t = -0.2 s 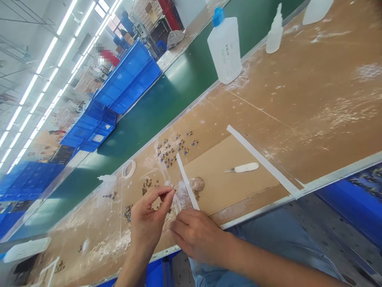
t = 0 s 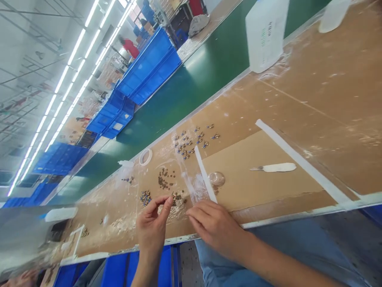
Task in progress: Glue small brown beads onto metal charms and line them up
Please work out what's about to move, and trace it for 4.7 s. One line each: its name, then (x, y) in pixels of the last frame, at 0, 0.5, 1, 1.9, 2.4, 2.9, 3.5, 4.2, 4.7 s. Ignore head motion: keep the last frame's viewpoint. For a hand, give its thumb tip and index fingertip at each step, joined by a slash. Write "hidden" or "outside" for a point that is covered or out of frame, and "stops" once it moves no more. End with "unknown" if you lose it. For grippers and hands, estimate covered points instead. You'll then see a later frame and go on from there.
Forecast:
blue and gold metal charm: (173, 196) (172, 215) (181, 216) (185, 207) (185, 207) (185, 206) (181, 223) (175, 215) (187, 133)
left hand: (172, 200)/(170, 198) (168, 220)/(169, 218) (177, 219)/(179, 217) (181, 211)/(184, 212) (181, 210)/(185, 212) (182, 209)/(188, 211) (177, 228)/(177, 226) (169, 217)/(170, 216) (186, 130)/(186, 131)
right hand: (192, 217)/(188, 221) (196, 205)/(184, 203) (200, 218)/(189, 218) (200, 216)/(191, 219) (200, 216)/(190, 218) (200, 217)/(192, 219) (183, 227)/(180, 227) (185, 223)/(178, 220) (191, 218)/(184, 221)

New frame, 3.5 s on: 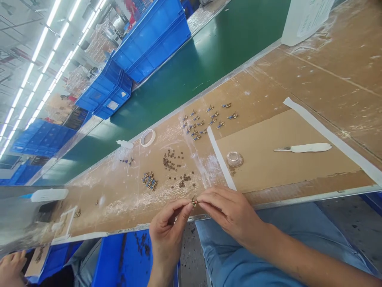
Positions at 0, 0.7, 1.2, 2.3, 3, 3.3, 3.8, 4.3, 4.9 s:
blue and gold metal charm: (195, 202) (186, 194) (197, 112) (200, 110) stops
blue and gold metal charm: hidden hidden hidden (150, 194) (158, 190) (196, 171) (226, 154) (229, 152) (189, 170)
left hand: (191, 206)/(191, 204) (181, 195)/(182, 194) (198, 107)/(196, 109) (153, 193)/(152, 192) (162, 191)/(160, 187) (203, 172)/(198, 170) (225, 154)/(223, 155) (227, 154)/(225, 156) (186, 170)/(183, 169)
right hand: (201, 204)/(196, 205) (205, 200)/(198, 196) (207, 197)/(198, 199) (207, 203)/(197, 201) (207, 202)/(197, 202) (208, 200)/(203, 205) (206, 198)/(207, 204) (205, 197)/(206, 201) (208, 193)/(202, 194)

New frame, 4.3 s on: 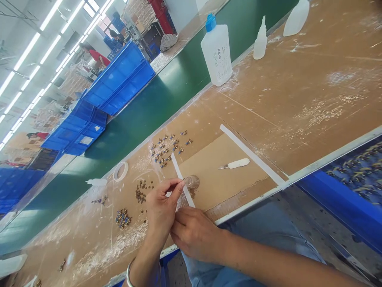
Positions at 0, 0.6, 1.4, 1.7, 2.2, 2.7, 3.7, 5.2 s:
blue and gold metal charm: (186, 180) (145, 209) (69, 280) (91, 272) (128, 253) (141, 239) (142, 235) (145, 231)
left hand: (183, 183)/(183, 184) (142, 210)/(140, 210) (65, 286)/outside (87, 277)/(84, 278) (126, 252)/(127, 253) (139, 238)/(141, 238) (142, 232)/(143, 235) (145, 228)/(146, 232)
right hand: (172, 229)/(174, 232) (173, 225)/(167, 227) (129, 271)/(120, 256) (157, 228)/(142, 222) (159, 240)/(144, 235) stops

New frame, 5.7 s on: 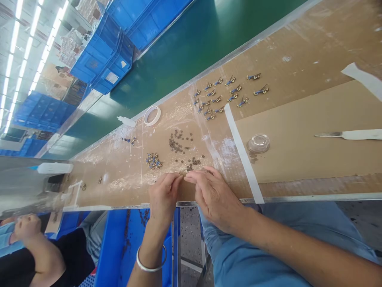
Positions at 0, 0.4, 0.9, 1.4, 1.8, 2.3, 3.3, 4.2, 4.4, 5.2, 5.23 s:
blue and gold metal charm: (181, 174) (179, 175) (180, 174) (175, 194) (179, 197) (187, 203) (202, 221) (200, 212) stops
left hand: (180, 177)/(183, 179) (176, 177)/(180, 177) (177, 180)/(183, 180) (178, 197)/(174, 192) (181, 201)/(178, 195) (185, 206)/(183, 202) (194, 248)/(207, 235) (194, 227)/(200, 221) (193, 226)/(199, 221) (195, 214)/(198, 211) (196, 215)/(198, 211)
right hand: (198, 186)/(184, 177) (201, 182)/(188, 176) (200, 182)/(186, 177) (188, 198)/(179, 198) (188, 201)/(180, 200) (197, 204)/(188, 205) (206, 216)/(199, 220) (208, 211)/(198, 214) (208, 211)/(197, 217) (211, 206)/(199, 209) (211, 207)/(200, 210)

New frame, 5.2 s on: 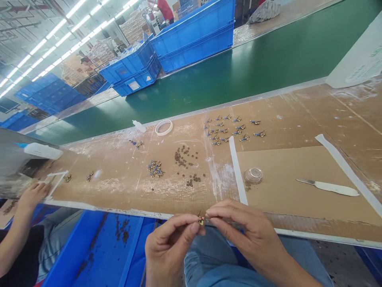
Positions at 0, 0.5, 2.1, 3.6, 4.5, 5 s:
blue and gold metal charm: (201, 220) (205, 227) (211, 239) (201, 231) (202, 226) (203, 229)
left hand: (196, 225)/(200, 221) (199, 232)/(206, 230) (195, 260)/(211, 247) (201, 233)/(197, 226) (203, 229)/(199, 221) (203, 231)/(200, 223)
right hand: (212, 219)/(203, 220) (215, 226)/(206, 226) (219, 241)/(212, 241) (212, 233)/(203, 232) stops

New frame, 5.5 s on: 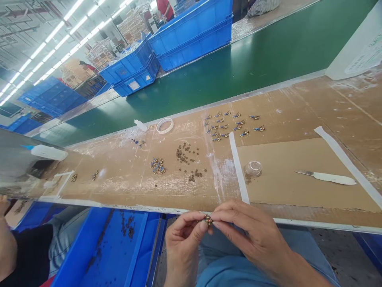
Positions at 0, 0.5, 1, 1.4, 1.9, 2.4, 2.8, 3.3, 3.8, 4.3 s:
blue and gold metal charm: (208, 220) (213, 225) (207, 212) (211, 218) (214, 219) (214, 217) (201, 210) (204, 213) (220, 213) (222, 214)
left hand: (208, 223)/(205, 218) (206, 235)/(213, 230) (205, 215)/(204, 212) (210, 226)/(213, 222) (209, 232)/(219, 230) (210, 228)/(212, 224) (202, 212)/(200, 209) (204, 214)/(202, 211) (217, 216)/(213, 210) (222, 218)/(217, 216)
right hand: (219, 222)/(209, 222) (221, 225)/(214, 227) (214, 213)/(208, 216) (213, 215)/(207, 215) (217, 216)/(212, 220) (220, 217)/(216, 222) (223, 214)/(213, 217) (224, 221)/(212, 222) (229, 214)/(223, 216) (234, 215)/(226, 218)

